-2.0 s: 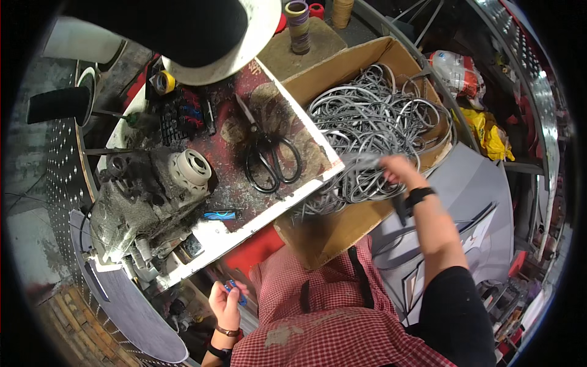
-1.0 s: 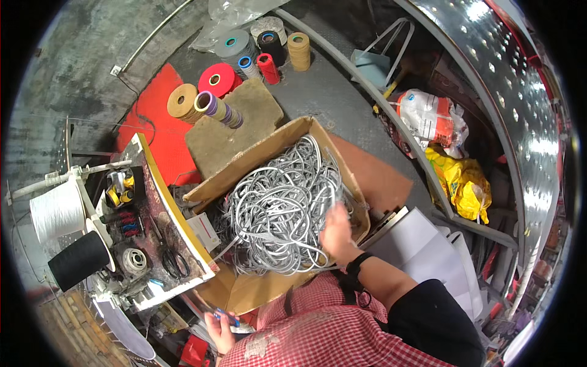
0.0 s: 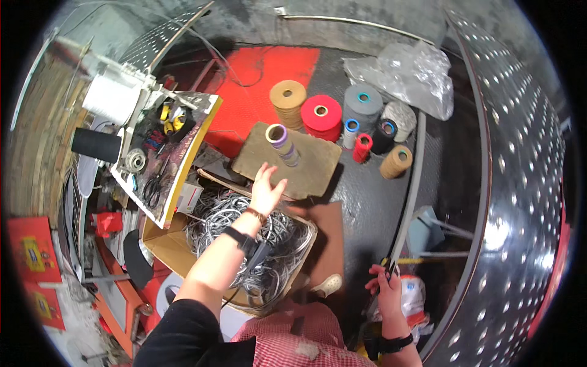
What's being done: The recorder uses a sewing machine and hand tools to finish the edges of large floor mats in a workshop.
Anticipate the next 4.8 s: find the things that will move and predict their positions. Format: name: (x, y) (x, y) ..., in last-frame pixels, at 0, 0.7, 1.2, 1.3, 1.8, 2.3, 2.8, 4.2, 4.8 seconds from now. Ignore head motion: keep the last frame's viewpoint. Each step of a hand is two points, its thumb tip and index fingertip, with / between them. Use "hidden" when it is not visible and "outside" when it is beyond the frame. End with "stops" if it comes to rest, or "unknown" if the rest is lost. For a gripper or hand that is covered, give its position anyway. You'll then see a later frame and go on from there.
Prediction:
blue-handled thread snips: (390, 269) (318, 128) (274, 120) (280, 116) (274, 114) (381, 103) hidden (422, 61) (426, 69)
purple and yellow cardboard yarn core: (283, 145) (283, 145) (283, 145) (283, 145) (285, 142) (287, 139) (380, 87) hidden hidden
large gray yarn spool with teal core: (363, 105) (363, 105) (363, 105) (363, 105) (363, 105) (363, 105) (363, 105) (363, 101) (362, 88)
gray sewing machine feed thread: hidden (238, 95) (269, 98) (268, 95) (267, 104) (278, 76) (287, 53) hidden hidden
left hand: (285, 182)/(276, 168) (272, 141)/(266, 119) (265, 136)/(260, 112) (266, 133)/(261, 109) (272, 117)/(271, 108) (276, 156)/(269, 162) (346, 109)/(349, 111) (354, 101)/(348, 94) (352, 85)/(340, 69)
right hand: (382, 272)/(374, 267) (319, 128)/(323, 132) (268, 122)/(277, 120) (273, 120)/(283, 116) (266, 117)/(276, 118) (377, 104)/(381, 111) (445, 115)/(446, 116) (415, 60)/(414, 55) (417, 69)/(420, 65)

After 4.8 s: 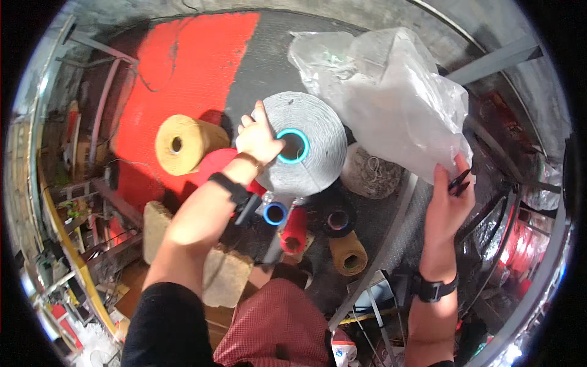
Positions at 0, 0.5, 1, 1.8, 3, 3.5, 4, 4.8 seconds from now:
blue-handled thread snips: (459, 182) (442, 159) (400, 264) hidden (177, 297) (161, 307) (76, 237) hidden
large gray yarn spool with teal core: (297, 145) (153, 258) (169, 277) (114, 342) (163, 279) (154, 299) stops
left hand: (274, 143)/(249, 103) (127, 275)/(98, 246) (159, 288)/(131, 281) (121, 350)/(126, 351) unknown
right hand: (438, 167)/(449, 151) (429, 161)/(439, 144) (382, 264)/(388, 262) outside/(111, 358) (194, 310)/(163, 285) (170, 317)/(148, 295) (79, 246)/(81, 237) (20, 164)/(19, 155)

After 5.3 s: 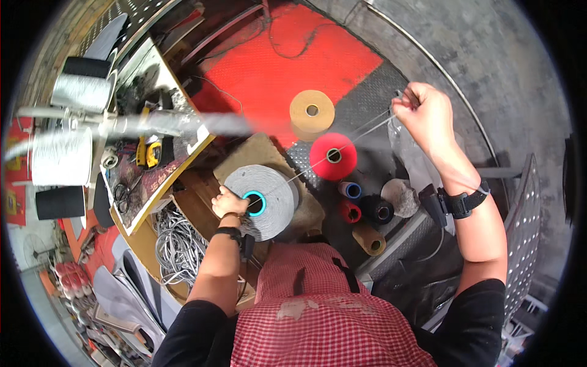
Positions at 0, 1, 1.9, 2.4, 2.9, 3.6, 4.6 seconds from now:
blue-handled thread snips: (402, 95) (496, 138) (328, 196) (320, 202) (401, 228) (316, 245) (174, 343)
large gray yarn spool with teal core: (260, 202) (257, 201) (229, 220) (211, 235) (238, 213) (255, 203) (246, 214)
left hand: (247, 202)/(223, 193) (244, 202)/(218, 191) (190, 229)/(170, 202) (158, 255)/(143, 220) (205, 218)/(182, 196) (247, 207)/(212, 186) (153, 227)/(164, 206)
right hand: (402, 103)/(411, 103) (486, 128)/(489, 121) (321, 204)/(319, 197) (314, 210)/(312, 213) (405, 219)/(404, 222) (311, 260)/(303, 269) (182, 347)/(172, 335)

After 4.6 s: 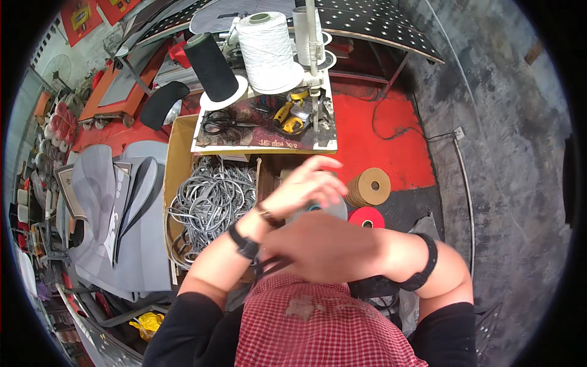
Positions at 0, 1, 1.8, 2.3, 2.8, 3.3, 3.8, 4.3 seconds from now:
blue-handled thread snips: (271, 265) hidden (449, 223) (407, 218) (375, 192) (331, 164) (315, 64) (303, 60)
left hand: (331, 174)/(340, 168) (404, 158)/(404, 126) (213, 90)/(228, 77) (371, 224)/(390, 192) (323, 203)/(317, 202) (298, 181)/(300, 177) (262, 184)/(262, 184) (269, 195)/(265, 185)
right hand: (284, 272)/(274, 257) (472, 187)/(471, 168) (444, 216)/(432, 226) (386, 218)/(371, 234) (348, 197)/(344, 215) (304, 175)/(311, 195) (306, 62)/(306, 53) (292, 59)/(295, 56)

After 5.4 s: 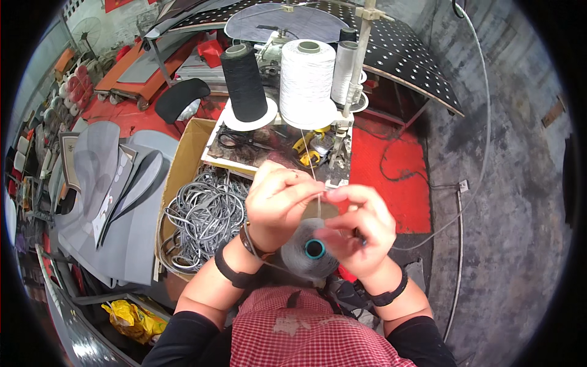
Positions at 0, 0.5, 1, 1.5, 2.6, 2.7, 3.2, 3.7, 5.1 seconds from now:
blue-handled thread snips: (360, 237) (326, 203) (316, 251) (336, 214) (305, 243) (324, 228) (329, 223) (335, 182) (383, 218)
gray sewing machine feed thread: (311, 165) (298, 160) (304, 184) (297, 216) (307, 179) (309, 178) (301, 176) (280, 192) (319, 215)
left hand: (316, 192)/(320, 185) (260, 173)/(257, 171) (269, 176)/(269, 180) (304, 245)/(296, 239) (278, 202)/(280, 197) (278, 199)/(279, 195) (260, 200)/(263, 201) (224, 195)/(227, 211) (280, 199)/(279, 197)
right hand: (322, 219)/(333, 213) (293, 195)/(292, 188) (307, 234)/(299, 225) (316, 210)/(307, 201) (288, 216)/(288, 208) (289, 213)/(292, 208) (289, 212)/(291, 209) (313, 195)/(329, 181) (357, 236)/(356, 231)

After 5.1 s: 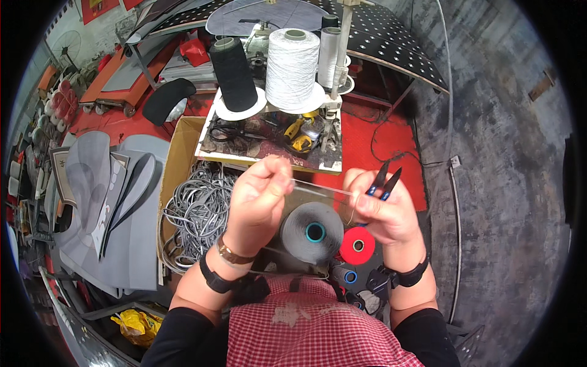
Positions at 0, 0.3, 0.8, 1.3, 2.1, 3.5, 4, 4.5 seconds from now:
blue-handled thread snips: (382, 185) (357, 216) (322, 227) (360, 212) (390, 231) (393, 249) (374, 301) (405, 245)
gray sewing machine feed thread: (321, 188) (304, 223) (279, 268) (342, 257) (344, 245) (356, 234) (356, 221) (363, 246)
left hand: (282, 177)/(281, 176) (330, 360)/(343, 358) outside (309, 240)/(302, 262) (330, 241)/(334, 237) (349, 223)/(352, 225) (348, 223)/(348, 228) (353, 277)/(353, 272)
right hand: (360, 204)/(358, 200) (336, 234)/(331, 229) (303, 262)/(301, 257) (336, 240)/(334, 239) (361, 247)/(358, 243) (366, 248)/(362, 244) (363, 291)/(363, 278) (381, 243)/(379, 237)

